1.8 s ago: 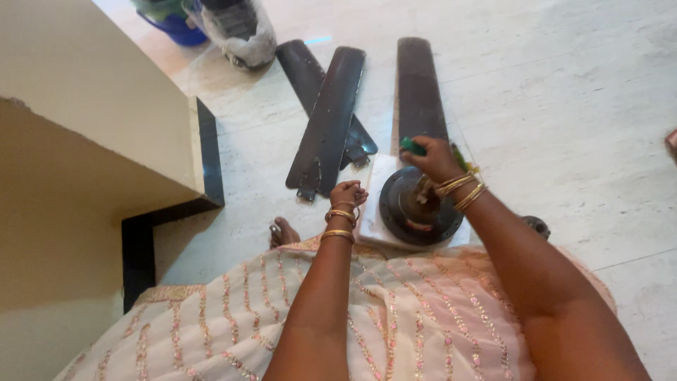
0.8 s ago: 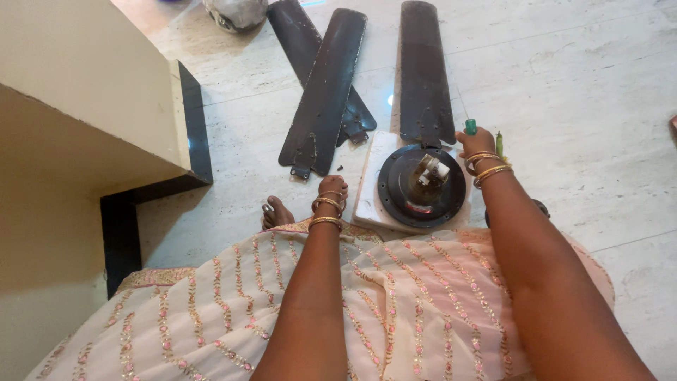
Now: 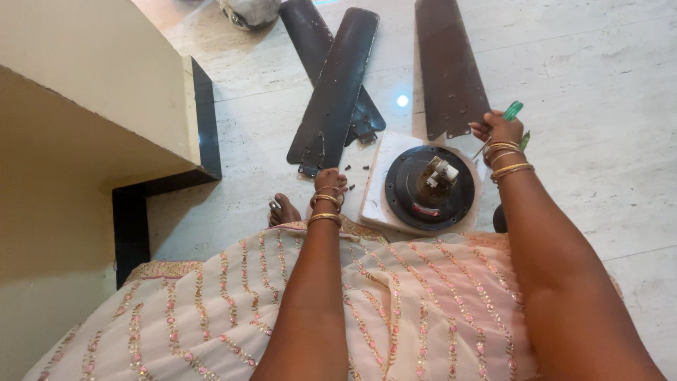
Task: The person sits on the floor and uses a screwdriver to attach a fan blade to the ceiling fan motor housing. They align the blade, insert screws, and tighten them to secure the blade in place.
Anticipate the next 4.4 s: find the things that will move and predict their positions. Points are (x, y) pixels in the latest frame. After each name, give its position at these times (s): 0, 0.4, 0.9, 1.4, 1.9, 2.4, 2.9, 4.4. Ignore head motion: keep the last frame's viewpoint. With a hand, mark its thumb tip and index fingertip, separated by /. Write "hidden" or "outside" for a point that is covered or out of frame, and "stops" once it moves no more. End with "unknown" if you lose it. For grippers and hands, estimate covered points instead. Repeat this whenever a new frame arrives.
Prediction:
green-handled screwdriver: (506, 119) (498, 111) (446, 130) (456, 122) (458, 123) (461, 121) (464, 121) (476, 162)
dark brown fan blade: (450, 66) (436, 65) (390, 79) (345, 89) (342, 87) stops
dark brown fan blade: (335, 90) (335, 90) (335, 90) (335, 90) (335, 90) (318, 67) (321, 74) (338, 53)
left hand: (336, 167)/(338, 167) (357, 147)/(360, 149) (384, 130)/(397, 132) (313, 145)/(322, 146) (306, 156)/(310, 160) (332, 164)/(335, 176) (298, 151)/(306, 159) (356, 198)/(355, 170)
right hand: (489, 115)/(490, 112) (480, 107)/(480, 104) (428, 125)/(427, 121) (434, 120)/(431, 115) (436, 120)/(433, 115) (440, 118)/(436, 113) (442, 117)/(439, 113) (461, 164)/(461, 155)

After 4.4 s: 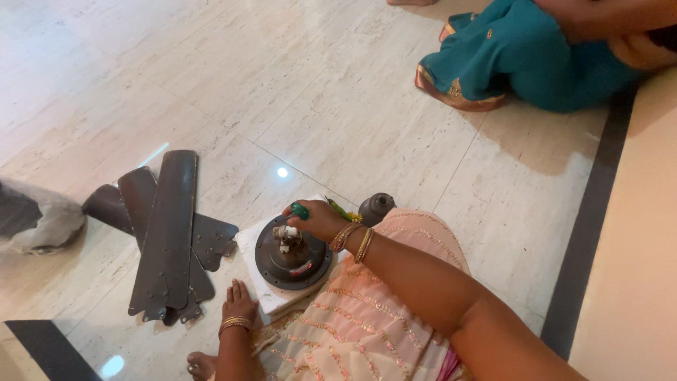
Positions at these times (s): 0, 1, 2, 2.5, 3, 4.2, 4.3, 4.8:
green-handled screwdriver: (299, 212) (301, 209) (317, 203) (321, 215) (322, 212) (309, 213) (307, 215) (297, 223)
round black fan motor housing: (293, 252) (293, 252) (293, 252) (292, 251) (291, 248) (268, 229) stops
white foam block: (288, 262) (288, 262) (288, 262) (291, 259) (290, 255) (273, 240) stops
left hand: (258, 297)/(240, 276) (310, 359)/(311, 348) (314, 309)/(305, 315) (308, 283)/(317, 300) (293, 280)/(308, 292) (273, 287)/(268, 293) (268, 282)/(264, 286) (247, 271)/(219, 263)
right hand: (289, 222)/(286, 215) (290, 219)/(295, 217) (310, 215)/(317, 218) (341, 235)/(334, 231) (341, 234)/(336, 229) (306, 221)/(310, 212) (305, 224)/(308, 216) (298, 234)/(300, 226)

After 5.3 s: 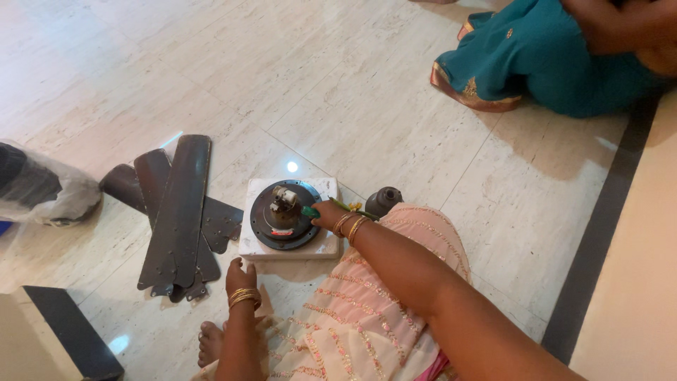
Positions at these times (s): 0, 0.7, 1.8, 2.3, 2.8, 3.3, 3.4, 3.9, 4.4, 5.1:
left hand: (253, 261)/(239, 255) (248, 276)/(249, 269) (277, 273)/(248, 258) (273, 277)/(239, 266) (270, 280)/(231, 274) unknown

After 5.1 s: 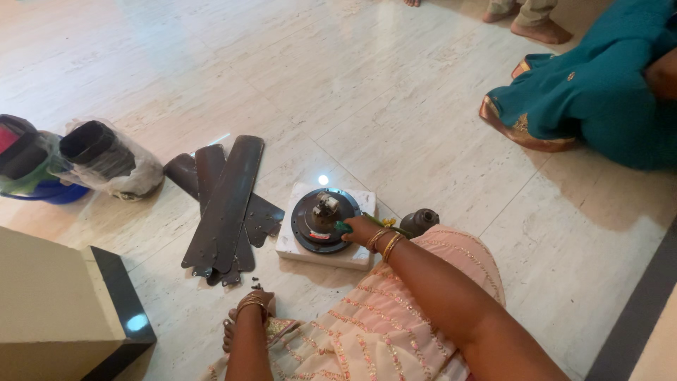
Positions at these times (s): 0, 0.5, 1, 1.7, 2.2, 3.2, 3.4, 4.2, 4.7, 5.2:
left hand: (273, 292)/(267, 307) (286, 299)/(279, 314) (284, 306)/(278, 318) (281, 314)/(274, 319) (278, 320)/(271, 321) (264, 283)/(257, 288) (260, 280)/(255, 285) (217, 275)/(207, 287) (206, 262)/(200, 270) (218, 249)/(227, 253)

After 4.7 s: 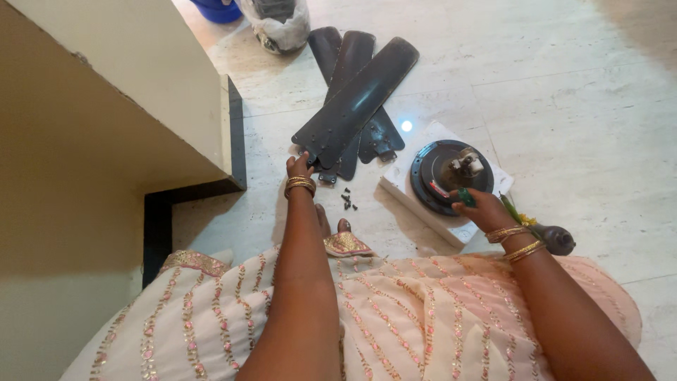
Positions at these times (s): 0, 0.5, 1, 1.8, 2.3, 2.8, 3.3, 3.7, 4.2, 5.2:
green-handled screwdriver: (465, 198) (465, 197) (461, 197) (475, 187) (511, 171) (488, 153) (481, 149) (495, 138) (502, 145) (528, 143)
dark brown fan blade: (357, 103) (363, 103) (385, 98) (405, 111) (379, 73) (329, 75) (334, 85) (342, 98) (373, 91) (318, 98)
round black fan motor housing: (452, 178) (452, 178) (452, 178) (452, 178) (452, 178) (451, 173) (448, 171) (458, 175) (466, 177) (468, 175)
left hand: (305, 149)/(294, 152) (320, 144)/(324, 151) (348, 133)/(360, 142) (407, 153)/(416, 161) (405, 160)/(406, 160) (390, 170)/(388, 168) (392, 175)/(390, 175) (404, 178)/(403, 181) (419, 177)/(416, 172) (411, 180)/(407, 176)
right hand: (454, 208)/(452, 197) (451, 205)/(450, 194) (449, 205)/(448, 194) (459, 183)/(452, 184) (491, 165)/(487, 176) (470, 149)/(469, 141) (465, 148)/(468, 159) (482, 137)/(467, 145) (491, 152)/(477, 152) (509, 135)/(510, 138)

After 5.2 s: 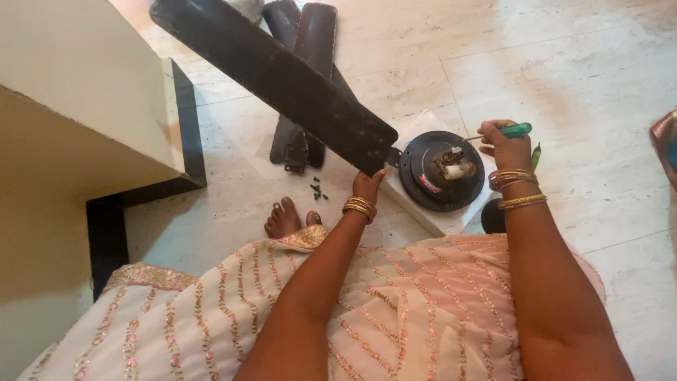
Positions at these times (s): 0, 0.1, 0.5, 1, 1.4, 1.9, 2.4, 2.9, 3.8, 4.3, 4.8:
green-handled screwdriver: (506, 132) (504, 130) (478, 131) (393, 175) (357, 197) (359, 176) (361, 167) (365, 183) hidden hidden hidden
dark brown fan blade: (277, 81) (269, 78) (280, 84) (274, 77) (258, 79) (249, 75) (283, 61) (283, 61) (290, 81) (285, 73) (281, 80)
left hand: (385, 170)/(380, 165) (385, 170)/(381, 165) (392, 175)/(386, 167) (391, 171)/(382, 169) (388, 170)/(386, 167) (390, 172)/(389, 163) (266, 129)/(291, 110) (340, 122)/(331, 104) (334, 124)/(323, 108) (336, 122)/(329, 110) (332, 125)/(324, 112)
right hand: (486, 123)/(487, 126) (486, 120)/(484, 126) (457, 131)/(455, 125) (390, 176)/(383, 157) (352, 186)/(342, 159) (362, 181)/(369, 132) (366, 167)/(376, 127) (360, 181)/(368, 149) (362, 205)/(354, 197) (336, 202)/(323, 189) (346, 204)/(343, 203)

